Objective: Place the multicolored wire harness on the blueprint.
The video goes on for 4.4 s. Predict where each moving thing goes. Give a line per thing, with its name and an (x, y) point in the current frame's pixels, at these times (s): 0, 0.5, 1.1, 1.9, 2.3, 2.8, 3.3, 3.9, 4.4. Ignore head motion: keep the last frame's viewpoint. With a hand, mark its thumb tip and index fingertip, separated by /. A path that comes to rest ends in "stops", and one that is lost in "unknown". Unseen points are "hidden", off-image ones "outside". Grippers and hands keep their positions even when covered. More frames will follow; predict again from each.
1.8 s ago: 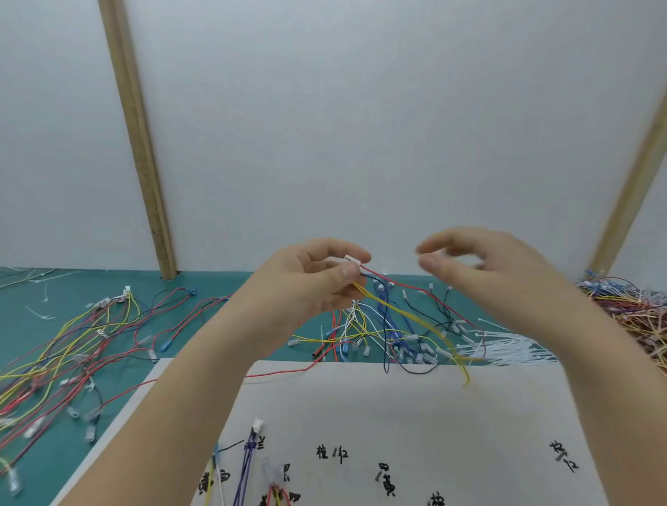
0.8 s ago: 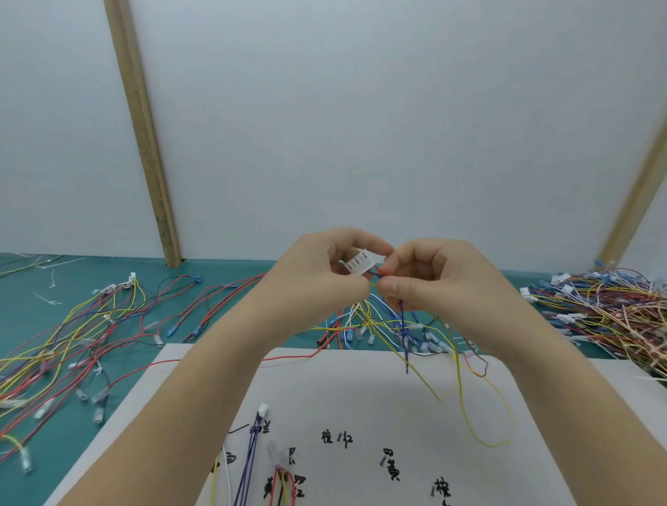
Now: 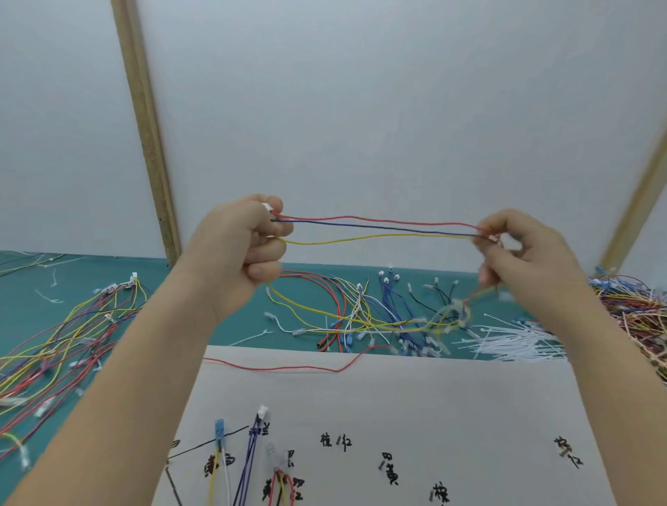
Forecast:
multicolored wire harness with white connector: (375, 227) (365, 236) (348, 263) (327, 284) (355, 250) (352, 261) (348, 296) (357, 298) (356, 282)
left hand: (262, 231)/(274, 213) (235, 221)/(243, 203) (250, 192)/(256, 199) (254, 174)/(259, 194) (253, 177)/(259, 193) (249, 182)/(256, 198) (240, 180)/(244, 191) (262, 198)/(275, 202) (263, 206)/(267, 217)
right hand: (473, 248)/(471, 249) (501, 242)/(494, 234) (550, 233)/(537, 251) (428, 237)/(427, 241) (504, 221)/(500, 220) (484, 260)/(478, 261) (485, 266)/(480, 268) (502, 251)/(486, 255) (518, 266)/(506, 260)

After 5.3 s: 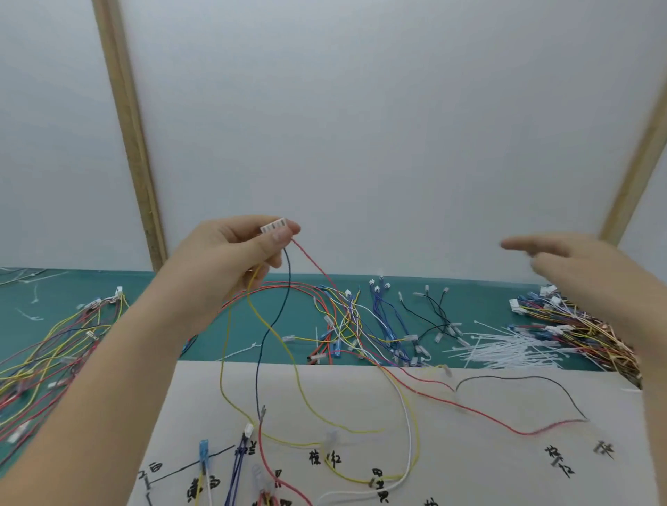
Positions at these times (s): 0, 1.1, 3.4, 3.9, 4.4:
multicolored wire harness with white connector: (349, 329) (346, 326) hidden hidden outside
left hand: (293, 232)/(308, 234) (306, 187)/(312, 199) unknown
right hand: (529, 256)/(488, 241) (299, 370)/(276, 349) unknown

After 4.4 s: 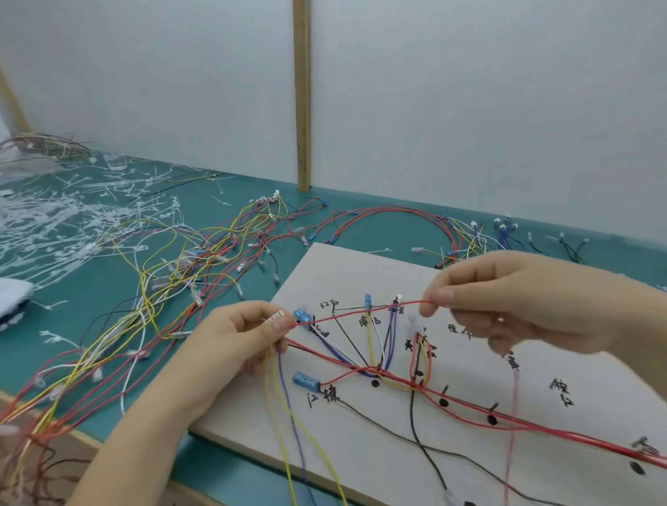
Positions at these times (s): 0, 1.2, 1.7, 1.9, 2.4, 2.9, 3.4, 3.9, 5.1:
multicolored wire harness with white connector: (292, 407) (307, 413) (309, 410) (313, 412) (336, 406) (368, 371) (430, 395) (520, 427) (521, 401)
left hand: (306, 323)/(298, 329) (273, 336)/(280, 315) (276, 334)/(278, 323) (275, 339)/(273, 340) (275, 343)/(280, 338) (260, 369)/(275, 357) (381, 364)/(400, 368) (516, 411)/(524, 414) (538, 404)/(544, 393)
right hand: (423, 304)/(421, 324) (334, 349)/(319, 330) (284, 343)/(272, 351) (292, 350)/(274, 353) (417, 398)/(419, 400) (651, 439)/(583, 405) (599, 454)/(590, 450) (584, 450)/(578, 457) (548, 369)/(561, 384)

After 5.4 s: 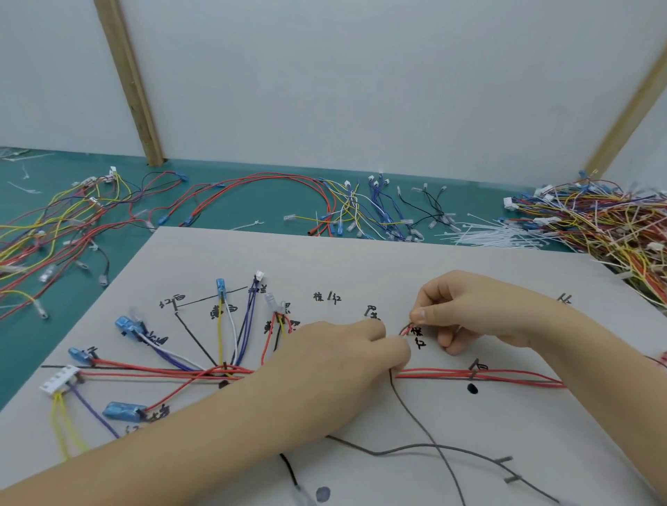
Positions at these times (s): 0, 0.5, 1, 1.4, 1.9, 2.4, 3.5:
multicolored wire harness with white connector: (396, 360) (367, 364) (371, 365) (367, 369) (341, 392) (284, 352) (290, 358)
left hand: (385, 349)/(406, 349) (370, 309)/(400, 329) (356, 350)/(384, 353) (367, 383)/(398, 391) (345, 385)/(356, 402) (313, 304)/(285, 317) (324, 291)/(327, 295)
right hand: (405, 317)/(416, 327) (406, 319)/(417, 330) (402, 325)/(412, 326) (393, 373)/(369, 356) (364, 386)/(361, 394) (361, 356)/(335, 342) (330, 344)/(311, 328)

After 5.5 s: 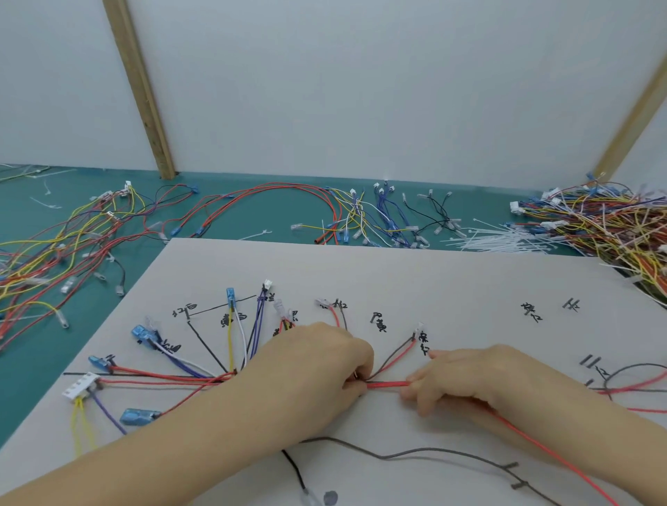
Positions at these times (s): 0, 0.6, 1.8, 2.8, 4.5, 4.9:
multicolored wire harness with white connector: (375, 383) (383, 383) (329, 387) (296, 390) hidden hidden
left hand: (374, 363)/(374, 357) (367, 370)/(384, 376) (273, 310)/(300, 307) (114, 395)/(113, 394) unknown
right hand: (409, 418)/(377, 386) (484, 359)/(490, 358) (385, 354)/(375, 367) (118, 422)/(138, 421) unknown

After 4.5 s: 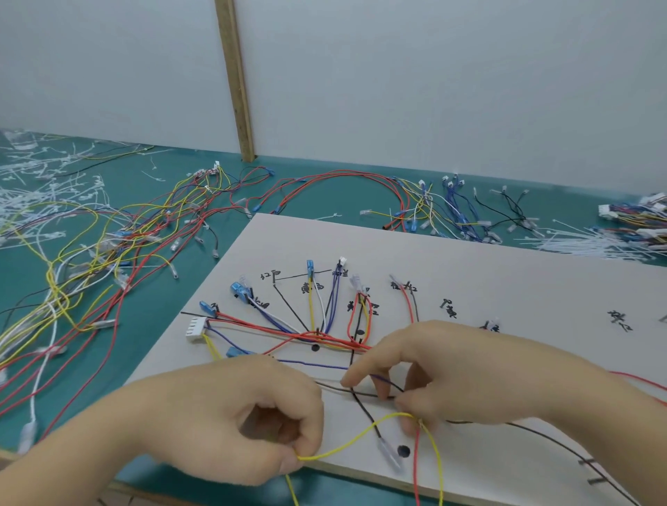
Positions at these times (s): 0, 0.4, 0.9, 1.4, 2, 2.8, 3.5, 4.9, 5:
multicolored wire harness with white connector: hidden hidden hidden hidden (369, 333) (364, 321) (342, 333) (290, 337) (288, 339)

